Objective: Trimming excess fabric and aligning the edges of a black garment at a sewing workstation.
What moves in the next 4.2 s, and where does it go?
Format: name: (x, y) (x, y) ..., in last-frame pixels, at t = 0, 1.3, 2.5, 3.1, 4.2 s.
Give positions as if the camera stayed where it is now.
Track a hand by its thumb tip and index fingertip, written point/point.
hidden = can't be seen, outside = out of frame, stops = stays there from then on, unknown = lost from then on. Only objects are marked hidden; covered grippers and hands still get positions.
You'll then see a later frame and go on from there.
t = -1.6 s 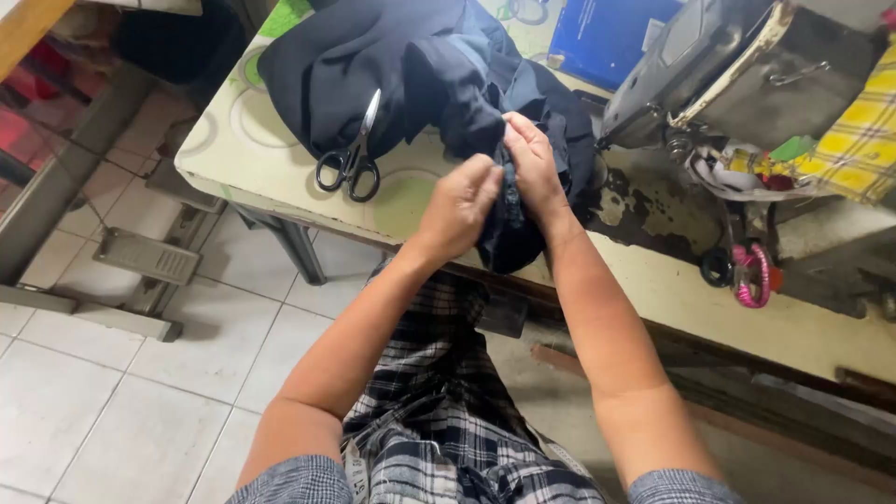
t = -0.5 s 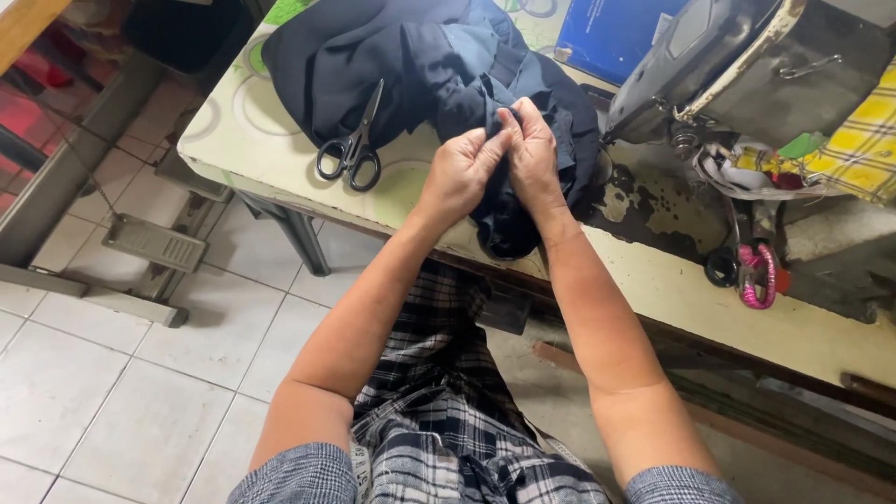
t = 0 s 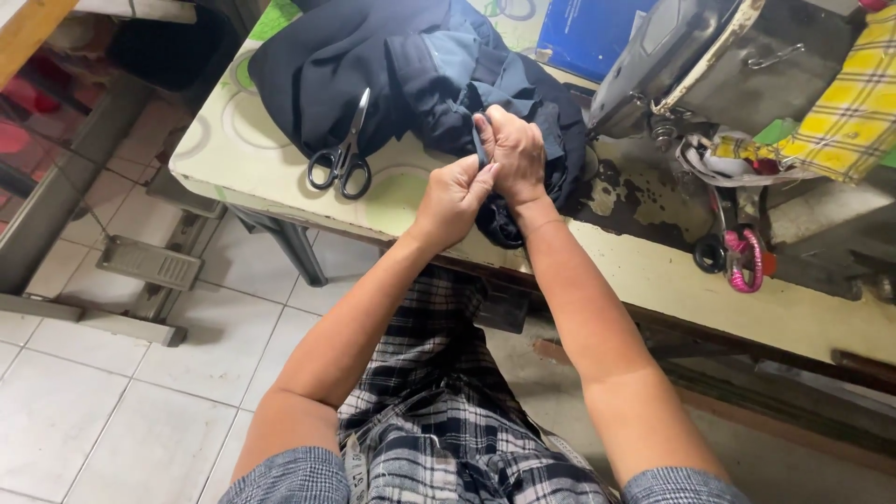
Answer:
black garment: (427, 91) (425, 79) (428, 70) (433, 70) (414, 70)
left hand: (490, 168)/(489, 188) (456, 104)/(445, 126) (464, 96)/(442, 122) (452, 73)/(440, 92) (462, 68)/(456, 80)
right hand: (474, 116)/(491, 137) (468, 129)/(472, 129) (490, 119)/(504, 120) (453, 140)/(481, 158) (490, 119)/(496, 127)

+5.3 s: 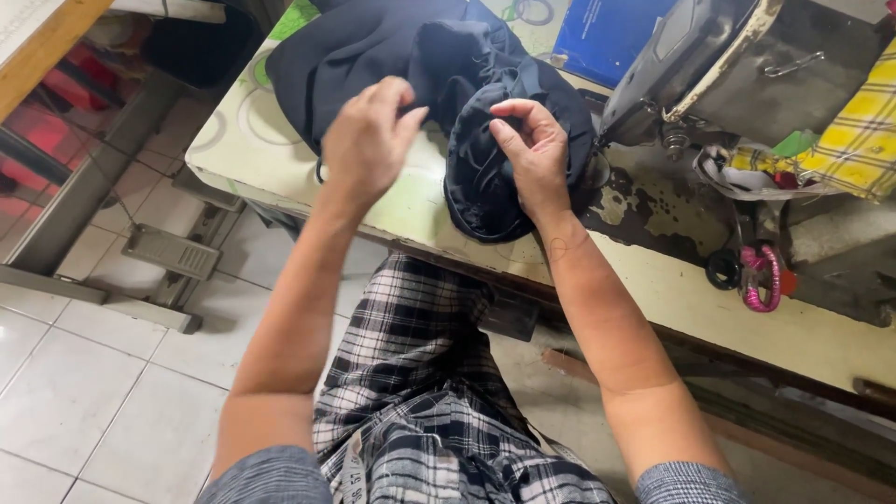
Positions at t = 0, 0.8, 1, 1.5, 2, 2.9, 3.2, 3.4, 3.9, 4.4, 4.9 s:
black-handled scissors: hidden (407, 178) (447, 185) (450, 186) (453, 184) (452, 182) (448, 189) (453, 189) (455, 187) stops
left hand: (423, 110)/(406, 108) (420, 221)/(414, 174) (444, 228)/(442, 187) (452, 229)/(446, 191) (456, 228)/(449, 191) (460, 223)/(447, 190) (459, 228)/(450, 195) (462, 229)/(450, 193) (464, 226)/(451, 192) (466, 226)/(454, 192) (469, 221)/(456, 191)
right hand: (494, 121)/(494, 110) (476, 134)/(494, 98) (474, 140)/(493, 100) stops

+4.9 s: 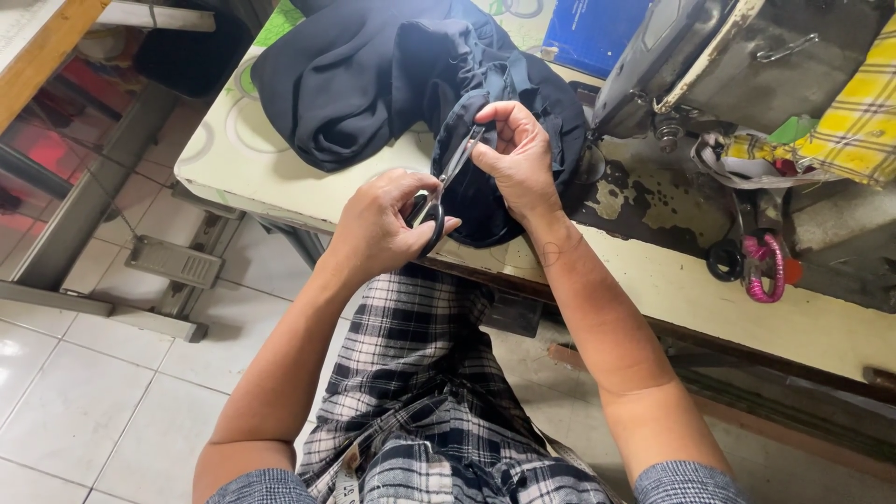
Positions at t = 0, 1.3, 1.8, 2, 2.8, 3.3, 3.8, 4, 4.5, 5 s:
black garment: (427, 92) (429, 92) (425, 89) (423, 81) (405, 90) (408, 92) (411, 86) (409, 84) (414, 77) (418, 80)
black-handled scissors: (441, 188) (369, 158) (353, 187) stops
left hand: (457, 222)/(443, 192) (373, 194)/(359, 162) (441, 132)/(424, 115) (460, 97)/(440, 121) (469, 95)/(452, 89) (481, 72)/(445, 85) (472, 67)/(471, 74) (482, 88)/(468, 71) (460, 99)/(451, 80) (457, 84)/(453, 71)
right hand: (463, 143)/(481, 115) (468, 132)/(484, 115) (455, 138)/(464, 132) (451, 151)/(464, 136) (442, 145)/(445, 146) (463, 135)/(475, 159) (481, 120)/(480, 128) (485, 118)/(490, 126) (473, 126)/(481, 113) (471, 140)/(470, 125)

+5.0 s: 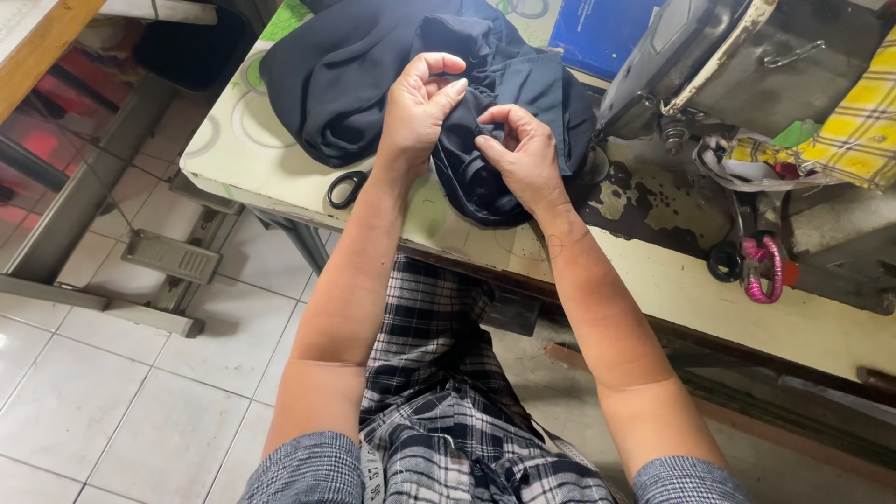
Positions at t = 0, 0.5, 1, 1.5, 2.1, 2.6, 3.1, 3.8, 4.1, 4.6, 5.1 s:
black garment: (428, 78) (426, 74) (428, 74) (426, 79) (449, 85) (434, 66) (442, 54) (414, 37) (412, 34) (409, 34) (419, 36)
black-handled scissors: (368, 179) (368, 179) (368, 179) (368, 179) (368, 179) (375, 142) (379, 60) outside outside outside outside
left hand: (466, 84)/(463, 70) (480, 127)/(469, 91) (476, 122)/(469, 93) (479, 105)/(477, 91) (436, 111)/(431, 99) (364, 199)/(366, 168) (382, 165)/(398, 135) (471, 53)/(482, 37) (470, 58)/(484, 36) (465, 73)/(472, 36) (458, 100)/(452, 80)
right hand: (480, 139)/(479, 124) (480, 130)/(482, 123) (490, 128)/(498, 118) (482, 131)/(493, 122) (487, 123)/(488, 101) (484, 72)/(491, 68) (487, 37)/(489, 31) (487, 30)/(494, 16) (486, 39)/(489, 16) (478, 45)/(493, 19) (494, 33)/(517, 5)

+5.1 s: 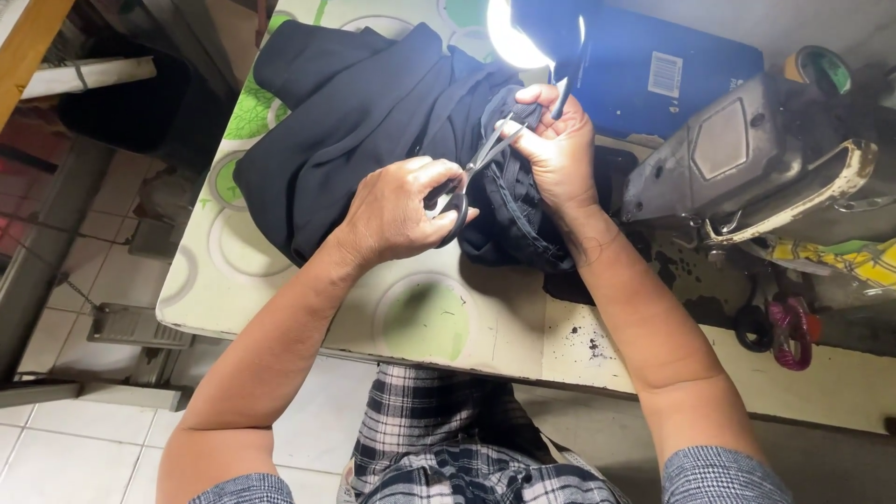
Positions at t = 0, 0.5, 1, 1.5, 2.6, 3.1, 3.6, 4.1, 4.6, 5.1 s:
black-handled scissors: (469, 172) (469, 172) (471, 174) (477, 177) (483, 179) (425, 135) (388, 126) (375, 122) (369, 118) (379, 114)
left hand: (467, 212)/(458, 189) (467, 212)/(457, 189) (466, 215)/(458, 193) (473, 218)/(465, 194) (466, 213)/(476, 184) (445, 181)/(442, 161) (444, 157)/(419, 136) (432, 148)/(411, 124) (427, 143)/(401, 121) (434, 137)/(415, 120)
right hand: (497, 128)/(521, 99) (498, 127)/(521, 101) (500, 128)/(522, 104) (503, 126)/(524, 105) (508, 123)/(528, 111) (502, 127)/(519, 117) (460, 165)/(468, 138) (467, 160)/(466, 151) (475, 149)/(472, 148) (461, 164)/(466, 149)

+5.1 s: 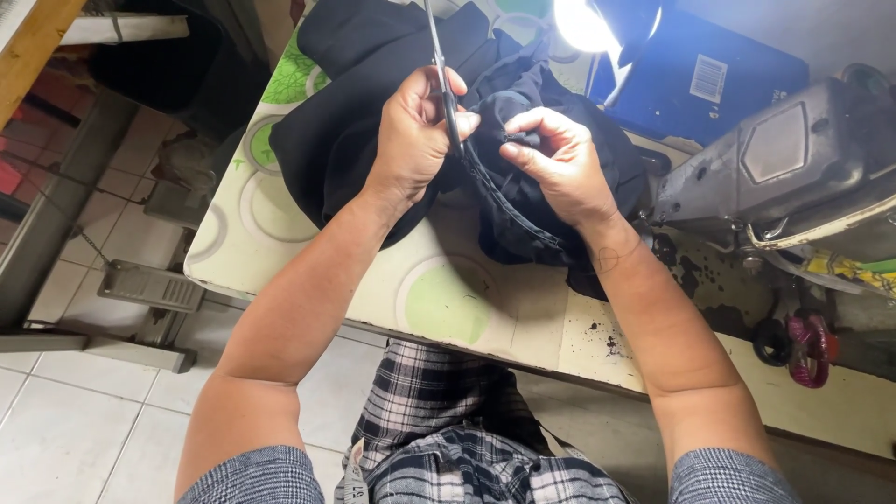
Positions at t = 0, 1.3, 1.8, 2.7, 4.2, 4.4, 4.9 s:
black-handled scissors: (444, 81) (519, 158) (516, 158) (515, 160) stops
left hand: (479, 117)/(462, 98) (519, 201)/(504, 179) (519, 201)/(501, 179) (502, 195)/(509, 179) (503, 202)/(517, 172) (505, 212)/(518, 184) (512, 208)/(518, 180)
right hand: (503, 147)/(509, 132) (552, 103)/(565, 92) (555, 104)/(567, 92) (548, 116)/(557, 103) (546, 124)/(556, 110) (540, 129)/(552, 113) (540, 124)/(552, 116)

